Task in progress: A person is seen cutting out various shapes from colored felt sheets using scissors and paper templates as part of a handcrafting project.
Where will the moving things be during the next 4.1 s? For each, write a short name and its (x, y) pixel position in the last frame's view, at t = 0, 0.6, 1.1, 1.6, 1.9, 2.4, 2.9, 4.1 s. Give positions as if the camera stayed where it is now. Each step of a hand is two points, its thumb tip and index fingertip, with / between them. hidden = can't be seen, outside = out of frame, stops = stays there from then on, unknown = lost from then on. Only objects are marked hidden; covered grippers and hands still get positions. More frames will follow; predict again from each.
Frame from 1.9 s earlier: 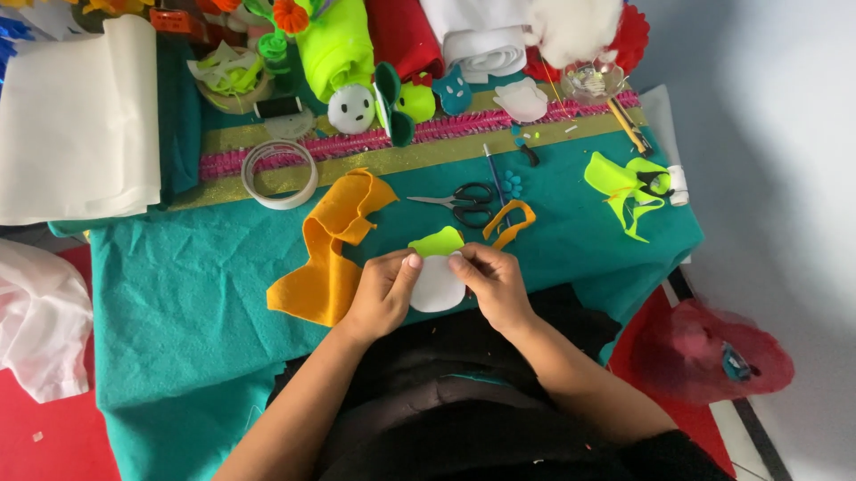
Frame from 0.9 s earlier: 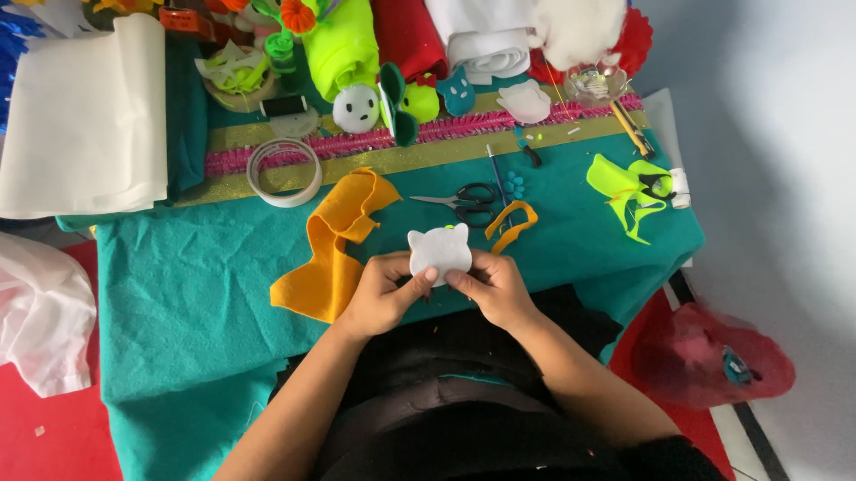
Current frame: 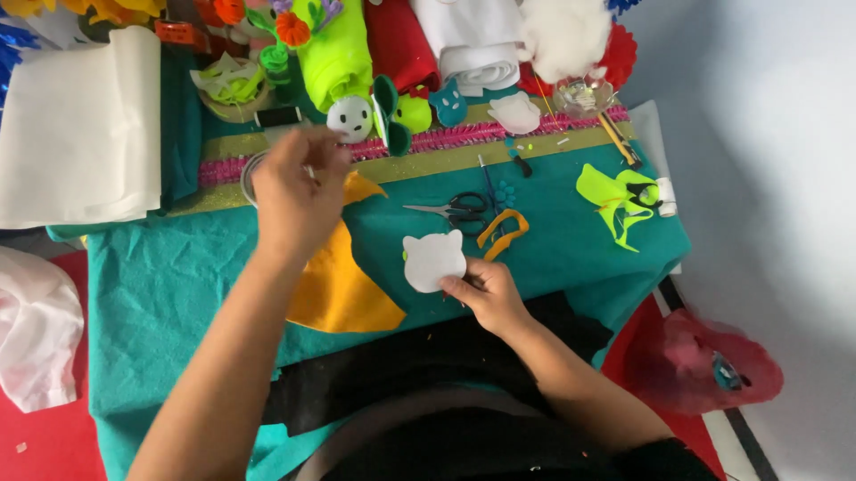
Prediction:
white felt cat-head cutout: (433, 261) (444, 249) (443, 171) (441, 183) stops
black thread spool: (278, 116) (316, 107) (344, 100) (374, 141) (324, 97) (266, 108) (252, 118) (296, 118)
left hand: (342, 151)/(338, 142) (281, 120)/(286, 98) (350, 115)/(344, 88) (380, 158)/(374, 130) (327, 114)/(317, 81) (259, 98)/(258, 100) (243, 109)/(244, 111) (328, 101)/(319, 86)
right hand: (434, 274)/(447, 293) (450, 272)/(454, 270) (447, 187)/(457, 201) (464, 188)/(467, 189) (447, 263)/(447, 261) (704, 155)/(703, 146) (629, 232)/(631, 230) (632, 227)/(630, 230)

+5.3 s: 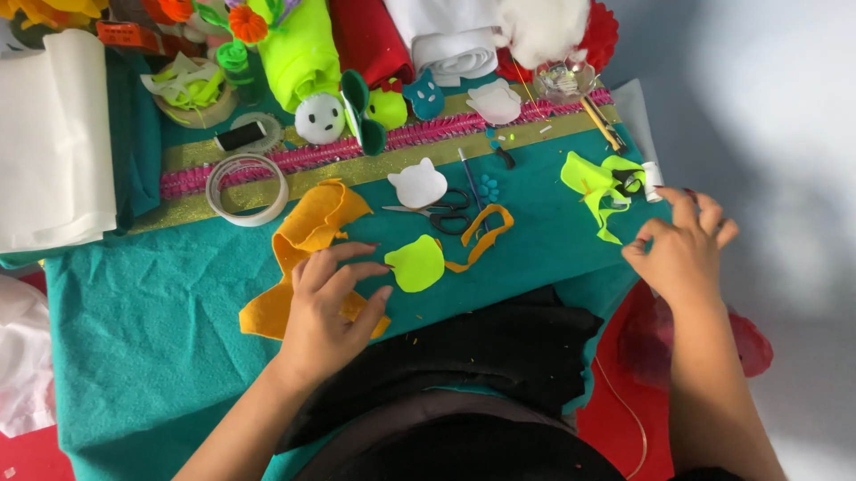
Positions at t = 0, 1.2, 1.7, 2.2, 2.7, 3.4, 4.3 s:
neon green felt scrap: (598, 186) (604, 185) (618, 186) (625, 177) (601, 185) stops
sewing needle: hidden hidden hidden (738, 151) (734, 135) (550, 288) (516, 291)
left hand: (388, 288)/(385, 272) (386, 284)/(381, 280) (386, 286)/(380, 279) (387, 286)/(380, 276) (387, 284)/(380, 274) (544, 307)/(546, 279) (513, 295)/(508, 300)
right hand: (645, 244)/(647, 250) (636, 223)/(642, 223) (694, 192)/(683, 179) (757, 147)/(767, 135) (752, 140)/(786, 131) (572, 293)/(602, 286) (550, 324)/(549, 289)

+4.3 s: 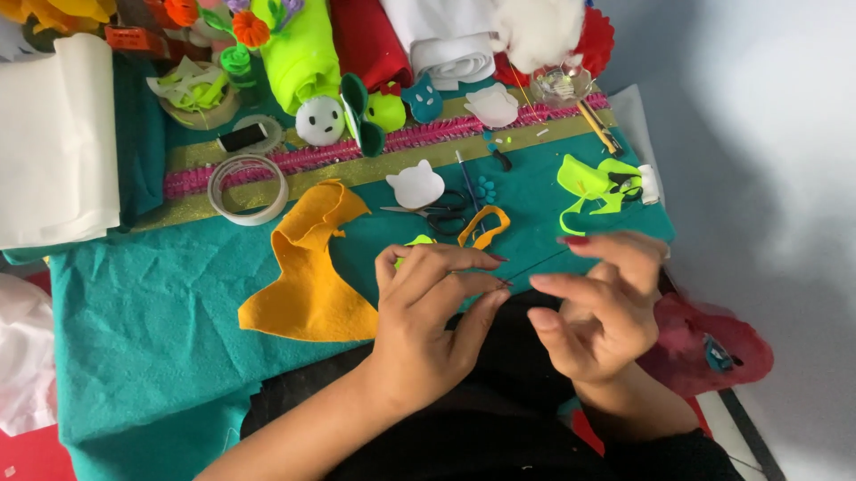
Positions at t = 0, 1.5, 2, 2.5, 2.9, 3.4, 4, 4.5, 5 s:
left hand: (502, 287)/(497, 292) (131, 227)/(128, 223) (140, 220)/(142, 225) (165, 224)/(163, 226) (188, 226)/(185, 229) (199, 225)/(200, 230) (201, 231)/(200, 233) (192, 234)/(191, 236) (189, 229)/(188, 231)

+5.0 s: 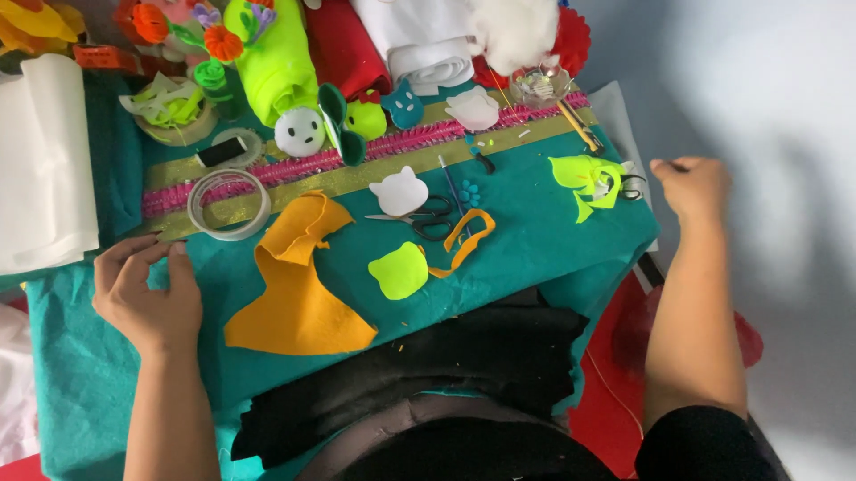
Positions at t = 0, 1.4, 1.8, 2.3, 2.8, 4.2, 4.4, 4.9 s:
white thread spool: (631, 180) (690, 199) (508, 211) (401, 285) (153, 267) (245, 250) (252, 250) (257, 249)
large orange felt piece: (294, 279) (294, 279) (294, 279) (294, 279) (294, 279) (581, 192) (586, 189) (588, 188)
left hand: (172, 245)/(171, 248) (126, 259)/(130, 261) (303, 272)/(309, 278) (401, 314)/(408, 310) (177, 304)/(186, 292) (259, 267)/(258, 265) (263, 268)/(264, 266) (266, 267)/(268, 267)
right hand: (655, 159)/(666, 165) (711, 211)/(708, 201) (532, 212)/(521, 211) (411, 296)/(409, 295) (310, 332)/(293, 251) (595, 190)/(615, 170) (611, 184)/(631, 153) (465, 301)/(465, 298)

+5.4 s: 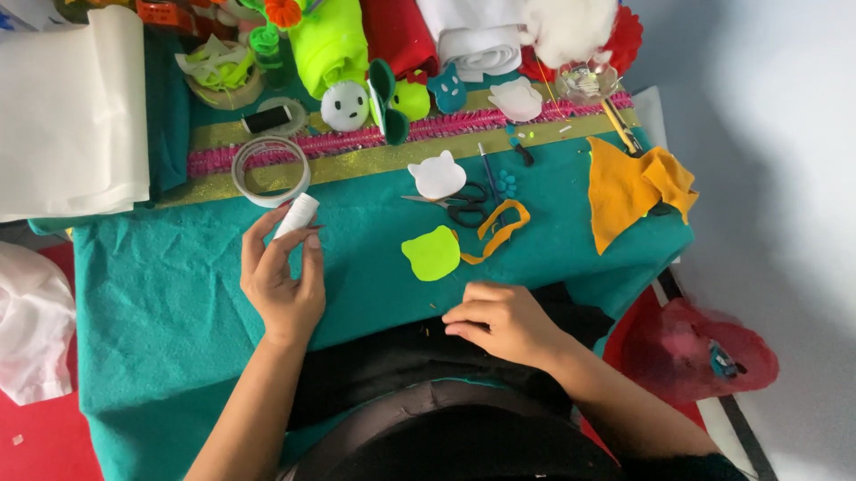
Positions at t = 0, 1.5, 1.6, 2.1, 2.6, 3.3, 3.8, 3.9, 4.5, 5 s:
right hand: (447, 324)/(443, 322) (457, 318)/(458, 322) (437, 329)/(436, 336) (433, 339)/(430, 347) (680, 215)/(667, 207) (569, 279)/(572, 249) (604, 315)/(619, 311) (591, 284)/(587, 272) (487, 239)/(492, 237) (558, 210)/(560, 212)

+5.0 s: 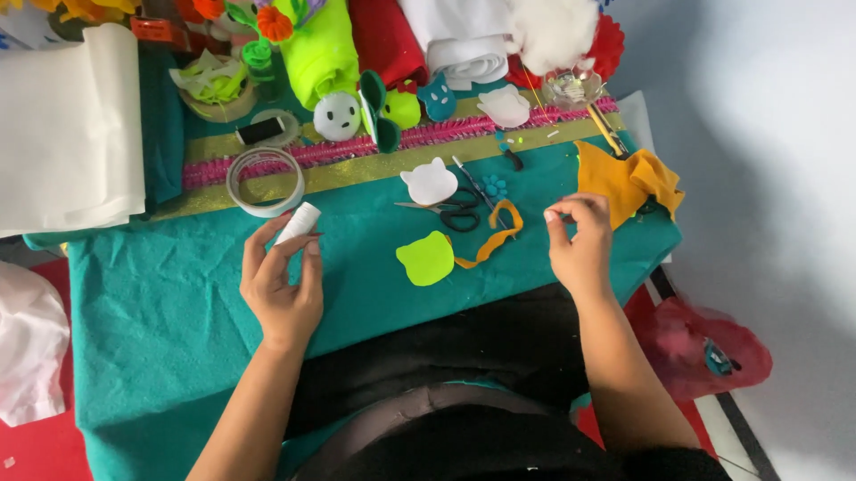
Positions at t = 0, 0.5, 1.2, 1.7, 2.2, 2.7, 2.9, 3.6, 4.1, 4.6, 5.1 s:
white thread spool: (298, 224) (297, 224) (302, 225) (304, 227) (396, 257) (430, 280) (427, 274) (372, 242) (377, 239) (395, 247) (380, 250)
thin orange felt strip: (499, 232) (491, 226) (644, 180) (632, 176) stops
sewing needle: hidden hidden hidden hidden hidden (470, 288) (453, 282) (390, 260) (342, 243) (392, 263) (427, 290)
left hand: (309, 240)/(310, 239) (308, 241)/(310, 239) (311, 242)/(315, 237) (314, 243)/(317, 239) (399, 285)/(406, 280) (434, 314)/(442, 312) (419, 303)/(426, 300) (364, 277)/(376, 272) (355, 257)/(371, 251) (391, 273)/(399, 268) (398, 275)/(403, 271)
right hand: (547, 213)/(549, 214) (497, 243)/(499, 253) (629, 200)/(630, 201) (657, 213)/(652, 211) (677, 205)/(661, 206) (476, 306)/(472, 295) (480, 289)/(477, 281) (419, 321)/(415, 325) (454, 282)/(458, 290) (393, 263)/(402, 261) (428, 303)/(435, 302)

